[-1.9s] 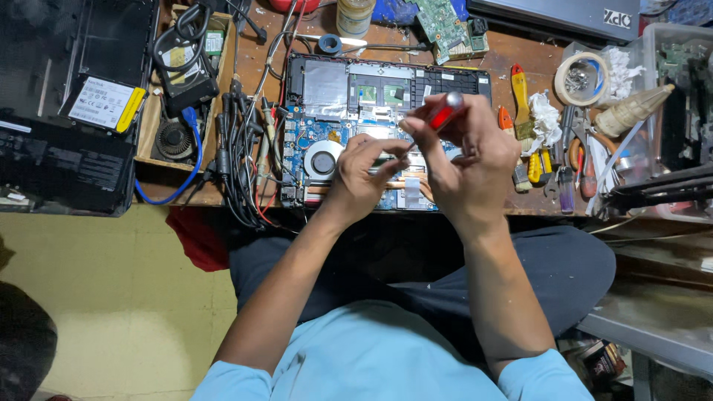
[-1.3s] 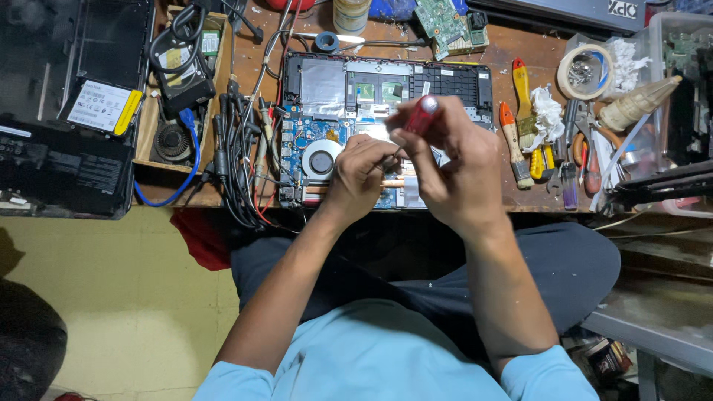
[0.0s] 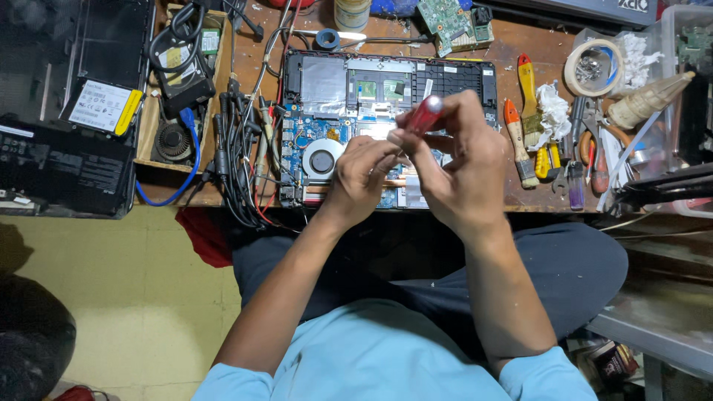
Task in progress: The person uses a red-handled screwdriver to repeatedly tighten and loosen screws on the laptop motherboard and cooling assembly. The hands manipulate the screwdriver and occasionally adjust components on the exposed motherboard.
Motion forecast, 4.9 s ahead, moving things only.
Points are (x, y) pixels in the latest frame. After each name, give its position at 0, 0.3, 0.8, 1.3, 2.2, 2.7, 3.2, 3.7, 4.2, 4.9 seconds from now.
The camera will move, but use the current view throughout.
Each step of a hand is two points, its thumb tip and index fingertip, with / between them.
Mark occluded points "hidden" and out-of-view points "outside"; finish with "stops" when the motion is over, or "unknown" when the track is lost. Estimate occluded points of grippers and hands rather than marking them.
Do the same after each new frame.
red-handled screwdriver: (416, 127) (411, 127) (408, 129) (504, 130) (489, 150) (487, 146) (485, 141) (497, 152) (503, 154) (443, 136)
left hand: (395, 158)/(405, 154) (384, 155)/(396, 154) (380, 159)/(395, 170) (391, 161)/(401, 151) (400, 164)/(400, 143) (393, 159)/(405, 152) (394, 161)/(398, 166) (382, 146)/(387, 154) (383, 148)/(386, 158) (342, 140)/(362, 129)
right hand: (398, 130)/(420, 117) (384, 139)/(397, 107) (398, 129)/(415, 122) (464, 125)/(469, 116) (434, 146)/(438, 142) (438, 146)/(441, 143) (432, 146)/(434, 147) (451, 145)/(455, 145) (445, 142)/(453, 146) (388, 155)/(391, 155)

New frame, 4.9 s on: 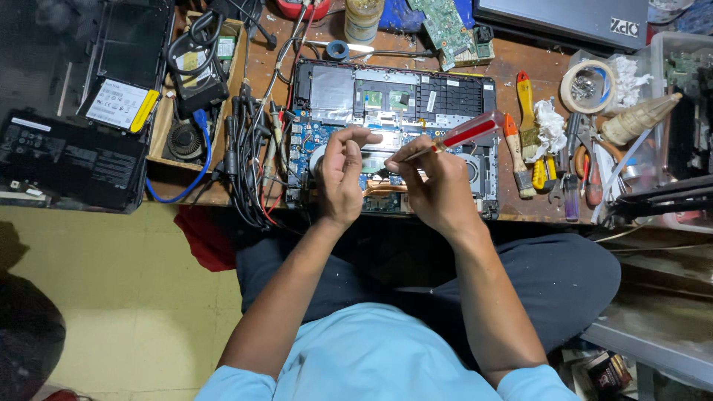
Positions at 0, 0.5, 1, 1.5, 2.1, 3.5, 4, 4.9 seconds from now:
red-handled screwdriver: (446, 141) (403, 133) (393, 123) (389, 132) (388, 134) (386, 131) (388, 130) (399, 128)
left hand: (349, 143)/(368, 133) (374, 165)/(379, 146) (365, 169)/(376, 162) (376, 155)/(394, 159) (372, 158)/(386, 165) (371, 159)/(387, 149) (376, 152)/(387, 160) (387, 155)/(384, 146)
right hand: (393, 159)/(396, 159) (385, 162)/(381, 164) (379, 161)/(384, 166) (390, 141)/(383, 92) (378, 150)/(376, 91) (385, 139)/(388, 124) (379, 142)/(375, 90) (369, 134)/(414, 137)

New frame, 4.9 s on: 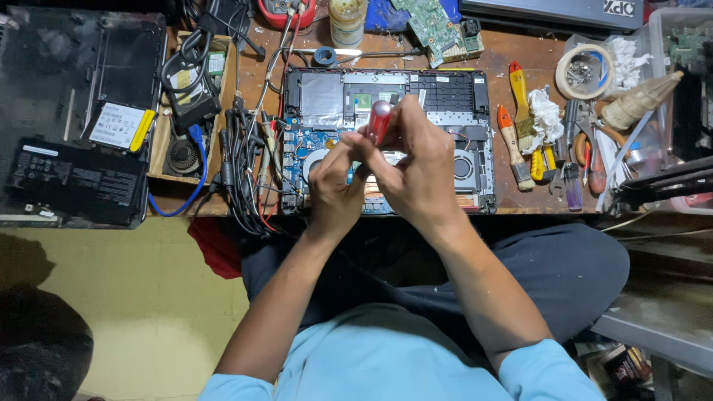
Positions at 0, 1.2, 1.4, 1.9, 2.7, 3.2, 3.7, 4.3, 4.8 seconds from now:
red-handled screwdriver: (374, 131) (378, 93) (386, 87) (394, 89) (390, 94) (384, 97) (303, 110) (267, 108) (251, 119)
left hand: (372, 157)/(369, 149) (291, 155)/(291, 144) (288, 152)/(288, 145) (289, 152)/(290, 147) (237, 165)/(231, 148) (280, 168)/(269, 169) (282, 170)/(277, 167) (287, 184)/(282, 178) (288, 194)/(289, 186)
right hand: (344, 140)/(390, 139) (380, 141)/(368, 151) (378, 134)/(368, 148) (387, 142)/(378, 150) (383, 144)/(376, 152) (379, 148)/(373, 154) (304, 172)/(311, 159) (279, 160)/(285, 140) (275, 163)/(273, 149)

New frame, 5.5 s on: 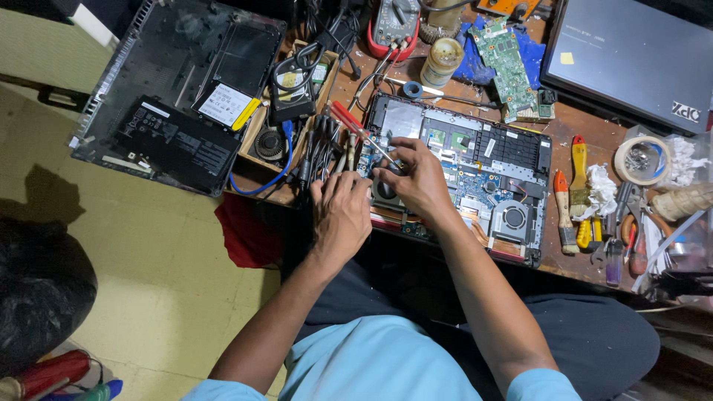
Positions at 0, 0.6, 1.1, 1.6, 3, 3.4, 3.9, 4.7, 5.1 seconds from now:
red-handled screwdriver: (363, 134) (429, 128) (445, 131) (436, 132) (438, 128) (448, 131) (463, 140) stops
left hand: (364, 195)/(371, 183) (366, 181)/(374, 172) (397, 166)/(392, 165) (410, 163)/(403, 164) (421, 162)/(411, 165) stops
right hand: (374, 175)/(379, 169) (429, 162)/(428, 170) (442, 166)/(439, 170) (426, 177)/(436, 176) (426, 172)/(439, 173) (438, 173)/(446, 175) (452, 179)/(456, 185) stops

